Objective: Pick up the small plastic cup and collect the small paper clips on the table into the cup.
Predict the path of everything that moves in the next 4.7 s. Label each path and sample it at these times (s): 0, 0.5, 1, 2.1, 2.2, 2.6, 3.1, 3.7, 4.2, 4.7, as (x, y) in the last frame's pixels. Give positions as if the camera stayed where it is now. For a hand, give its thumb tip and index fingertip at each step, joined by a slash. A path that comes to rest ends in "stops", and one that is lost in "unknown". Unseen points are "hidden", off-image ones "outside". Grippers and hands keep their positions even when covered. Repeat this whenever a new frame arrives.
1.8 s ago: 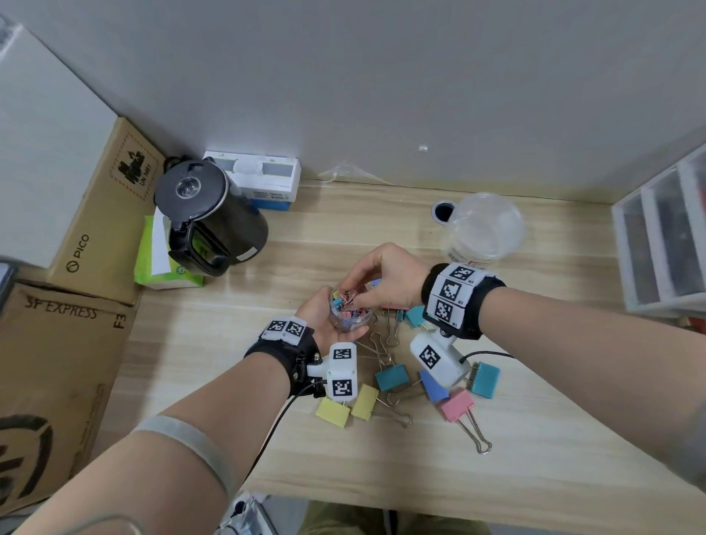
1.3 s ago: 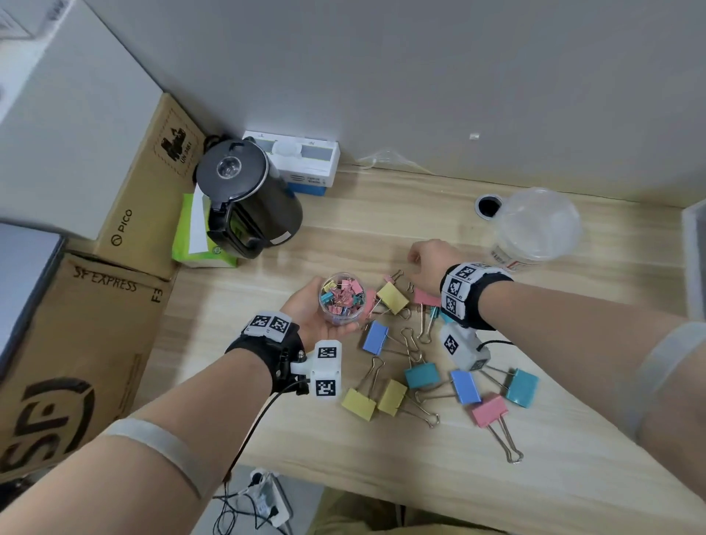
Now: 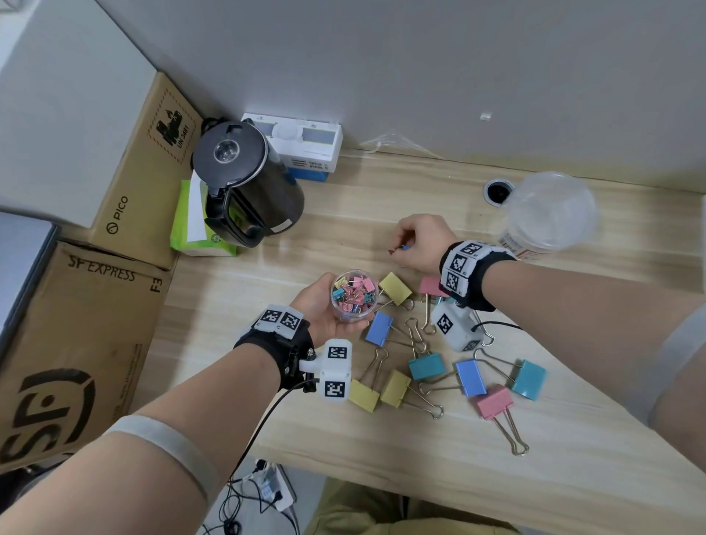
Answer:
small clear plastic cup: (354, 296) (382, 299) (396, 301) (377, 313) (377, 315) (378, 313) (381, 312) (391, 319) (387, 319) (346, 325)
small blue clip: (400, 247) (393, 283) hidden hidden hidden hidden hidden hidden hidden hidden
left hand: (348, 282)/(370, 297) (373, 275)/(395, 288) (390, 286)/(414, 302) (371, 298)/(395, 318) (369, 299)/(393, 318) (372, 296)/(396, 317) (376, 289)/(397, 313) (385, 295)/(406, 317) (380, 303)/(403, 322) (343, 314)/(368, 325)
right hand: (391, 256)/(398, 251) (387, 289)/(385, 281) (431, 264)/(429, 259) (439, 307)/(446, 286) (435, 306)/(443, 283) (428, 301)/(438, 285) (443, 304)/(441, 286) (449, 329)/(451, 330) (507, 287)/(500, 279) (490, 285)/(484, 298)

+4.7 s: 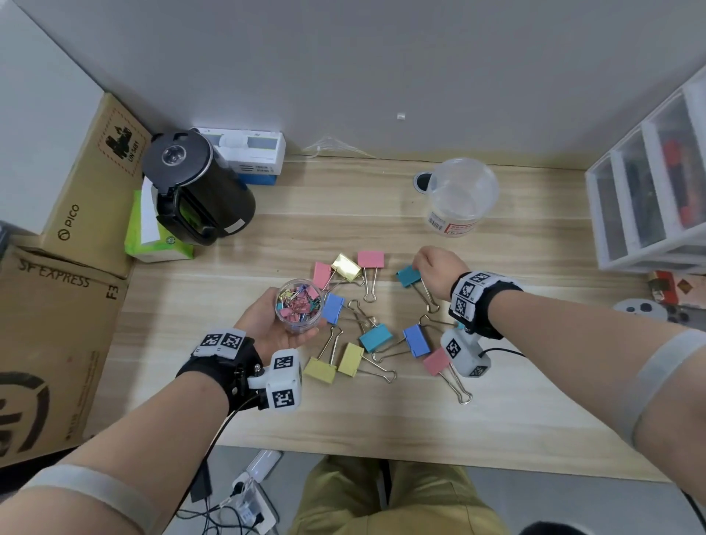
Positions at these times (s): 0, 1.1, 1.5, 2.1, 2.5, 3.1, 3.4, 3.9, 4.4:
small clear plastic cup: (298, 304) (349, 313) (366, 303) (370, 296) (395, 297) (398, 291) (391, 286) (389, 276) (396, 232)
small teal clip: hidden (399, 270) (367, 291) hidden hidden hidden hidden hidden hidden
small clear cup lid: hidden hidden hidden hidden hidden (419, 262) (397, 281) (393, 266) (391, 231)
left hand: (294, 294)/(319, 304) (342, 294)/(361, 311) (360, 282)/(378, 302) (369, 279)/(389, 297) (409, 275)/(420, 303) (405, 263)/(426, 297) (394, 263)/(410, 289) (381, 259)/(398, 272) (367, 232)/(376, 239)
right hand: (421, 256)/(420, 270) (401, 266)/(399, 263) (370, 285)/(374, 284) (395, 249)/(395, 261) (407, 274)/(407, 301) (420, 270)/(436, 261) (401, 313)/(385, 267) (378, 275)/(421, 281) (391, 252)/(403, 217)

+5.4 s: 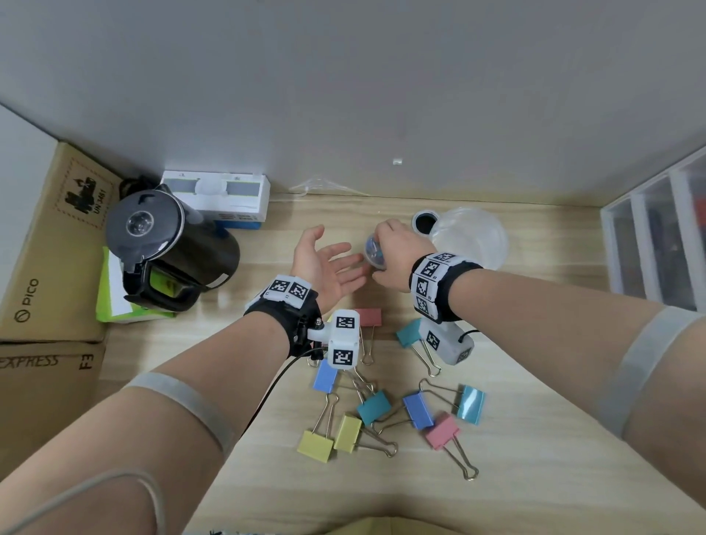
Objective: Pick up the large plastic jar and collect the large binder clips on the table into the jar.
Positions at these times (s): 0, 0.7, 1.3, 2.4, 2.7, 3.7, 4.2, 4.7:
large clear plastic jar: (467, 240) (466, 273) (399, 324) (360, 333) (357, 332) (347, 360) (347, 366) (346, 366)
large clear jar lid: (470, 237) (477, 263) (436, 338) (504, 337) (504, 338) (524, 370) stops
large blue binder clip: (418, 410) (418, 410) (418, 410) (418, 410) (418, 410) (411, 410) (414, 397) (423, 392)
left hand: (327, 229)/(353, 247) (338, 271)/(355, 291) (382, 305)/(401, 338) (332, 332)/(367, 343) (331, 333)/(362, 343) (315, 362)/(353, 371) stops
right hand: (377, 272)/(380, 242) (438, 288)/(469, 239) (408, 290)/(413, 300) (480, 376)/(491, 312) (470, 365)/(485, 306) (422, 433)/(409, 391) (422, 424)/(417, 384) (423, 424)/(420, 379)

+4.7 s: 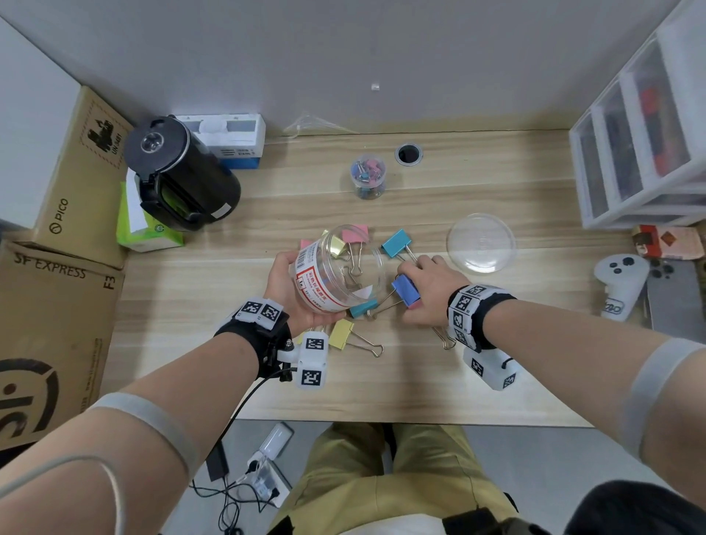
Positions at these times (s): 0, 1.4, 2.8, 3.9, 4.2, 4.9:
large clear plastic jar: (336, 271) (353, 265) (350, 267) (355, 268) stops
large blue binder clip: (406, 290) (371, 239) hidden hidden hidden (347, 247)
large pink binder clip: hidden hidden (374, 283) (359, 287) (355, 288) (367, 291)
large teal binder clip: hidden hidden (346, 257) (352, 256) (381, 272) (378, 281)
left hand: (306, 255)/(338, 269) (338, 245)/(371, 263) (332, 246)/(367, 261) (327, 241)/(370, 275) stops
right hand: (406, 315)/(404, 281) (373, 266)/(356, 232) (332, 270)/(336, 251) (373, 286)/(378, 269) (352, 249)/(357, 262) (376, 268)/(369, 260)

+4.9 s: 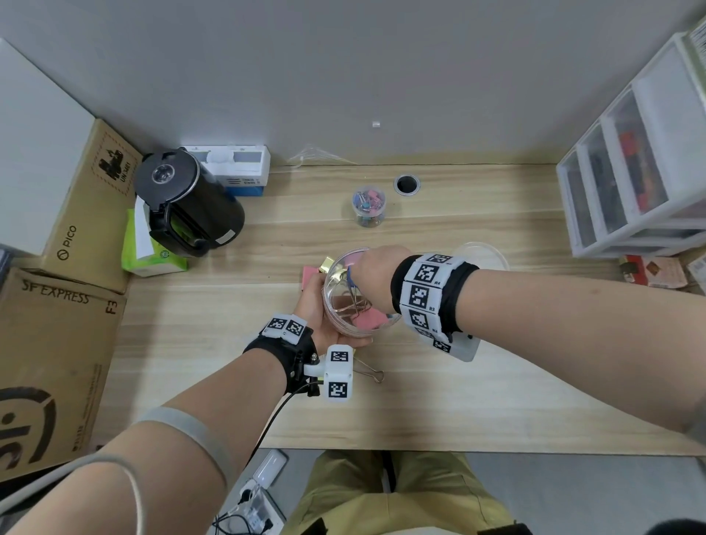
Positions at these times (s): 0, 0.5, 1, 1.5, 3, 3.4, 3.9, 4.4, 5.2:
large clear plastic jar: (360, 293) (355, 294) (321, 305) (307, 302) (261, 318) (271, 311) (286, 296) (302, 304) (304, 309)
large blue binder clip: (351, 276) (346, 277) (319, 289) (304, 289) (255, 306) (265, 297) (278, 284) hidden hidden
large pink binder clip: (370, 319) (355, 320) (320, 331) (307, 327) (267, 340) (277, 331) (289, 317) (303, 322) (310, 331)
large teal binder clip: (379, 308) (376, 314) (338, 314) (323, 311) (282, 319) (291, 312) (304, 300) (321, 306) hidden
large teal binder clip: hidden hidden (395, 270) (369, 248) (235, 321) (246, 312) (260, 296) (275, 296) (277, 307)
large yellow binder clip: (330, 267) (330, 267) (330, 267) (330, 267) (332, 270) (338, 267) (318, 227) (284, 289) (282, 317)
large pink binder clip: hidden hidden (353, 261) (353, 261) hidden hidden (348, 226) hidden hidden
large blue binder clip: hidden hidden hidden hidden (328, 311) (360, 305) (360, 284) stops
left hand: (328, 270)/(371, 300) (323, 270)/(364, 298) (294, 290)/(331, 308) (278, 294)/(314, 307) (232, 318)/(267, 315) (240, 308)/(276, 308) (254, 293)/(289, 296) (273, 289)/(307, 302) (281, 289)/(312, 302)
right hand: (378, 297)/(371, 289) (359, 271)/(359, 274) (406, 275)/(407, 255) (352, 260)/(370, 237) (342, 285)/(330, 258) (346, 277)/(344, 261) (328, 244)/(319, 230) (299, 277)/(275, 276) (295, 300)/(287, 300)

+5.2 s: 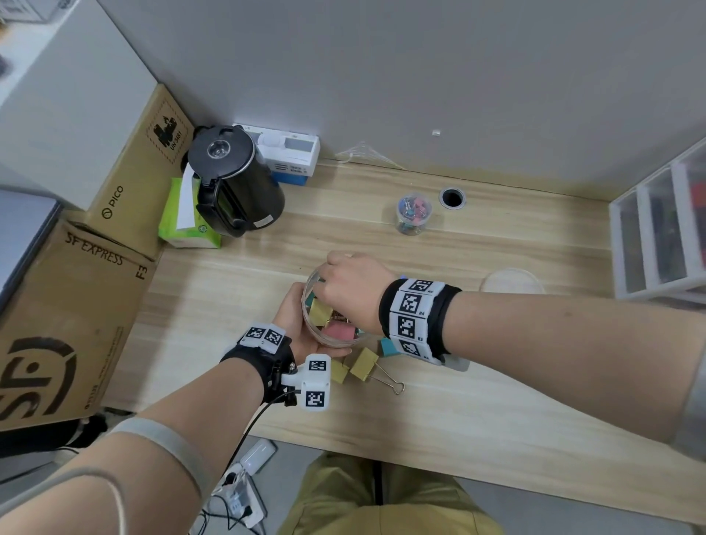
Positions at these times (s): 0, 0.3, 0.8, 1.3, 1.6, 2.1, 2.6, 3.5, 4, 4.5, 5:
large clear plastic jar: (336, 308) (341, 307) (345, 303) (329, 302) (302, 309) (305, 310) (317, 310) (338, 305) (341, 303) (341, 303) (307, 313)
large blue binder clip: hidden hidden hidden (324, 284) (293, 290) (296, 292) (308, 290) hidden hidden hidden hidden
large pink binder clip: (340, 331) (345, 331) (354, 325) (334, 329) (308, 336) (310, 337) (320, 336) (345, 329) (348, 329) hidden hidden
large teal binder clip: hidden hidden hidden (351, 317) (324, 322) (325, 322) (336, 322) hidden hidden hidden hidden
large teal binder clip: (310, 301) (321, 291) (326, 287) (307, 294) (277, 303) (280, 303) (292, 302) (315, 293) (317, 293) (302, 298) (286, 303)
large yellow binder clip: (320, 313) (324, 311) (331, 307) (311, 314) (284, 323) (288, 323) (298, 322) (322, 312) (327, 313) (323, 324) (286, 324)
large pink binder clip: hidden hidden hidden (343, 284) (313, 290) (315, 292) (328, 291) hidden hidden hidden (317, 295)
large blue binder clip: (397, 291) (397, 291) (397, 291) (397, 291) (399, 289) (403, 287) (389, 292) (355, 302) (354, 296) (341, 323) (302, 335)
large teal binder clip: (388, 346) (388, 346) (388, 346) (388, 346) (388, 346) (388, 346) (396, 342) (347, 312) (359, 315) (356, 312) (329, 322)
left hand: (317, 284)/(346, 301) (319, 284)/(348, 303) (324, 282)/(355, 301) (303, 287)/(339, 303) (279, 299)/(316, 307) (278, 299)/(313, 307) (291, 297)/(323, 306) (317, 288)/(347, 305) (323, 287)/(351, 303) (319, 288)/(343, 300) (289, 296)/(318, 314)
right hand: (336, 298)/(327, 297) (342, 295)/(331, 279) (327, 292)/(335, 260) (381, 247)/(384, 243) (405, 298)/(415, 274) (400, 309)/(394, 280) (411, 349)/(389, 333) (357, 328)/(339, 302) (351, 331)/(334, 296) (348, 327)/(328, 315) (313, 272)/(303, 268)

